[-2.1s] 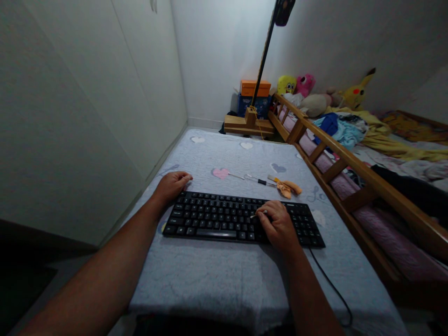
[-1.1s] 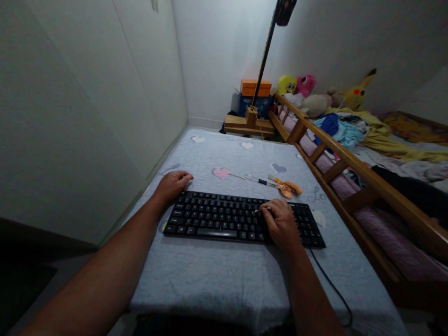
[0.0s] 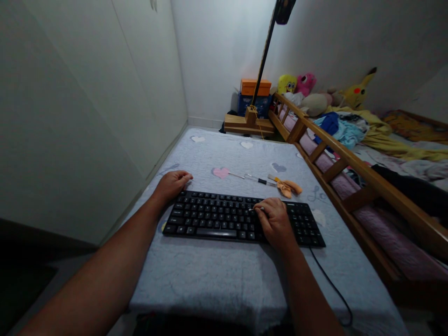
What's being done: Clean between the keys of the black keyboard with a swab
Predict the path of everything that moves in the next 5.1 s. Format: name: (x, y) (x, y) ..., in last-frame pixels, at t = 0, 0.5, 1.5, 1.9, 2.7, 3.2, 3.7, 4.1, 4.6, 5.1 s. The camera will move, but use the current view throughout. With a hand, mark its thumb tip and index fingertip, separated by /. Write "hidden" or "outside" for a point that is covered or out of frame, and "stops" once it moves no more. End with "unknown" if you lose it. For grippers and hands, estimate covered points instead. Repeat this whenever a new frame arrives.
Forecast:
right hand: (258, 208)/(254, 212) (257, 211)/(254, 216) (249, 203)/(247, 208) (250, 203)/(248, 208) (256, 205)/(254, 211) (256, 205)/(253, 210) (257, 209)/(254, 214) (253, 208)/(251, 214) (252, 209)/(250, 214) (256, 208)/(253, 214)

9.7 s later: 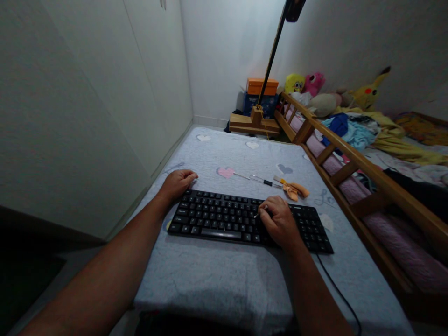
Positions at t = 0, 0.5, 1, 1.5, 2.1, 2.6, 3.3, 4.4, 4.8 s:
small cotton swab: (260, 213) (260, 209) (260, 213) (255, 214) (254, 212) (255, 209) (252, 208) (252, 208) (248, 208)
right hand: (261, 210)/(260, 217) (262, 206)/(259, 212) (261, 210)/(259, 217) (256, 210)/(254, 217) (255, 209)/(253, 215) (256, 207)/(253, 212) (252, 206)/(248, 211) stops

